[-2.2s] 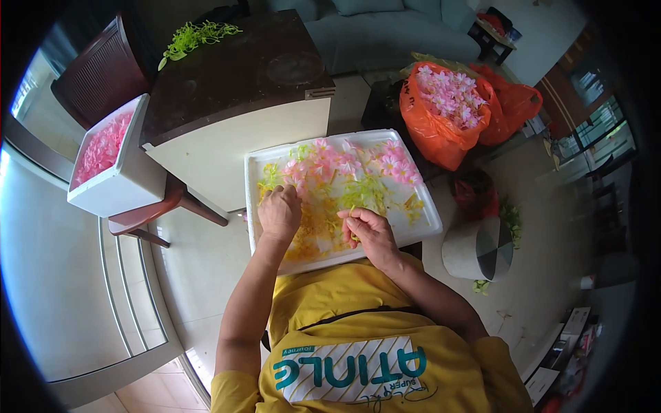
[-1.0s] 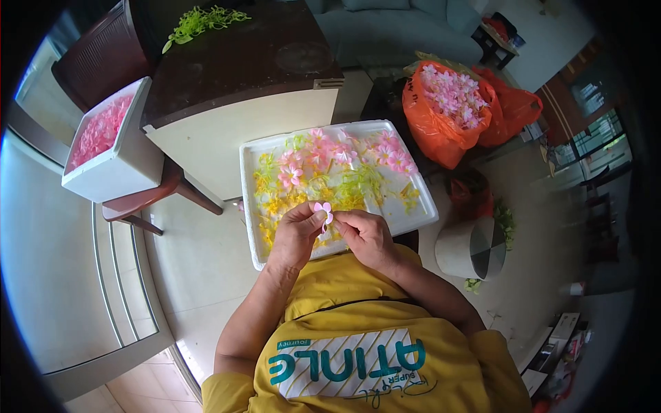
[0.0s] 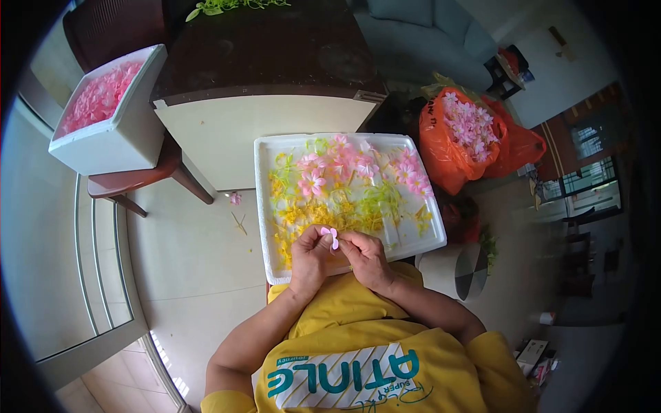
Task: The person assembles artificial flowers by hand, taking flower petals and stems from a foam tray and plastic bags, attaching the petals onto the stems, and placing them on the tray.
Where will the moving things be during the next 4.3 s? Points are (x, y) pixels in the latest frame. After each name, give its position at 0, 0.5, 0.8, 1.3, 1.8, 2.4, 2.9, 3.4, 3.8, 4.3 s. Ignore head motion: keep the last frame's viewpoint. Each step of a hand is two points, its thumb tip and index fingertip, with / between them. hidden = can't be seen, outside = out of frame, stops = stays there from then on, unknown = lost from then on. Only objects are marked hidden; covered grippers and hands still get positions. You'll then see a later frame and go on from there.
thin green branched stem: hidden hidden hidden (343, 201) (347, 206) (372, 194) (372, 199) (371, 200) (375, 204) hidden
pink artificial flower: (329, 236) (349, 239) (343, 223) (319, 208) (333, 218) (379, 221) (380, 236) (388, 239) stops
pink artificial flower: hidden hidden hidden hidden hidden hidden (340, 187) (359, 195) (363, 194) (373, 197)
left hand: (333, 235)/(337, 236) (349, 237)/(351, 236) (345, 225)/(348, 225) (321, 209)/(323, 208) (303, 179)/(297, 175) (323, 194)/(320, 189) (339, 190)/(339, 183) (359, 192)/(363, 191) (360, 193)/(363, 195) (369, 191)/(371, 192)
right hand: (341, 243)/(337, 241) (356, 244)/(353, 242) (366, 235)/(359, 226) (356, 203)/(349, 199) (355, 197)/(349, 197) (377, 189)/(371, 193) (374, 199)/(369, 199) stops

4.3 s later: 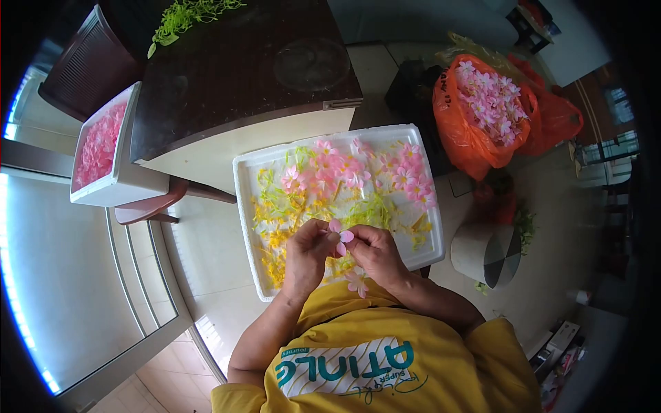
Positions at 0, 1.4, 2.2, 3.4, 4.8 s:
thin green branched stem: hidden (372, 227) (385, 207) (356, 223) (348, 238)
pink artificial flower: (357, 282) (348, 213) (368, 216) (356, 256) (346, 265)
pink artificial flower: (341, 236) (362, 210) (379, 188) (359, 251) (343, 260)
left hand: (334, 231)/(339, 231) (328, 203)/(329, 193) (336, 201)/(336, 185) (329, 217)/(332, 210) (338, 223)/(341, 224)
right hand: (345, 239)/(340, 242) (377, 220)/(373, 219) (392, 212)/(389, 208) (362, 220)/(356, 220) (351, 228)/(343, 228)

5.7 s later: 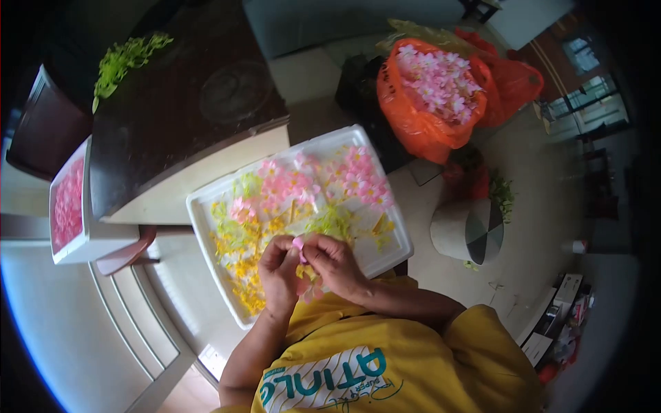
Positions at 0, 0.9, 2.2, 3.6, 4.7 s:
thin green branched stem: hidden hidden hidden (286, 254) (313, 240)
left hand: (298, 249)/(300, 247) (286, 264)/(287, 258) (210, 213)/(213, 203) (241, 266)/(224, 251) (283, 210)/(271, 206)
right hand: (304, 251)/(298, 254) (446, 124)/(444, 125) (338, 240)/(329, 230) (294, 256)/(286, 253) (325, 243)/(312, 245)

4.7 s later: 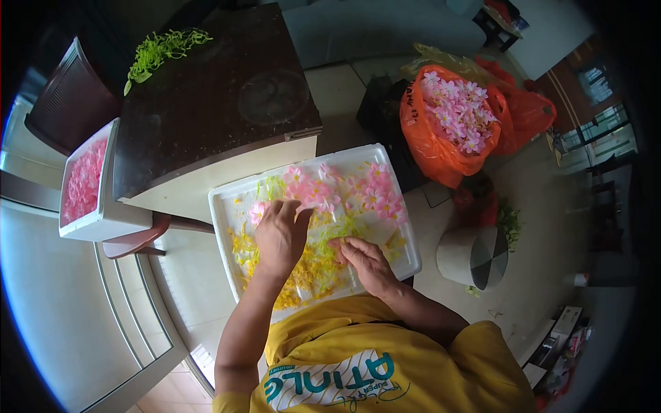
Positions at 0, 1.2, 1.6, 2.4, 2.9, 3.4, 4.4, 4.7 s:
thin green branched stem: (333, 245) (340, 237) (339, 252) (326, 254) (325, 257) hidden hidden hidden
pink artificial flower: hidden (338, 223) (334, 239) (316, 253) (317, 258) (316, 261) (324, 262) (316, 262)
left hand: (307, 213)/(297, 208) (333, 224)/(333, 214) (331, 245)/(334, 238) (319, 253)/(318, 252) (320, 256)/(319, 254) stops
right hand: (343, 248)/(331, 249) (347, 230)/(342, 233) (341, 238)/(336, 242) (335, 259)/(332, 258) (332, 260)/(331, 260) (331, 261)/(331, 263) (331, 270)/(330, 276) (328, 264)/(327, 271)

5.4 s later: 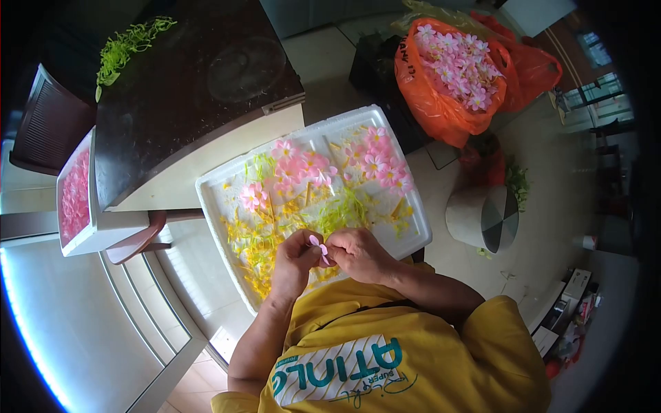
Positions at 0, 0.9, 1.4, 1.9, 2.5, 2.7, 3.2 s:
thin green branched stem: hidden (344, 233) (396, 204) (395, 209) (370, 200) (367, 212) (345, 217)
pink artificial flower: (319, 247) (318, 230) hidden hidden hidden hidden (336, 244)
pink artificial flower: hidden hidden hidden hidden (362, 189) (361, 205) (317, 220)
left hand: (322, 248)/(322, 244) (319, 229)/(322, 228) (358, 146)/(342, 145) (352, 154)/(341, 155) (352, 189)/(359, 184) (355, 206)/(362, 197) (320, 218)/(323, 212)
right hand: (330, 250)/(330, 257) (352, 230)/(349, 222) (406, 204)/(403, 195) (401, 215)/(397, 212) (374, 199)/(370, 197) (365, 203)/(359, 198) (355, 220)/(346, 214)

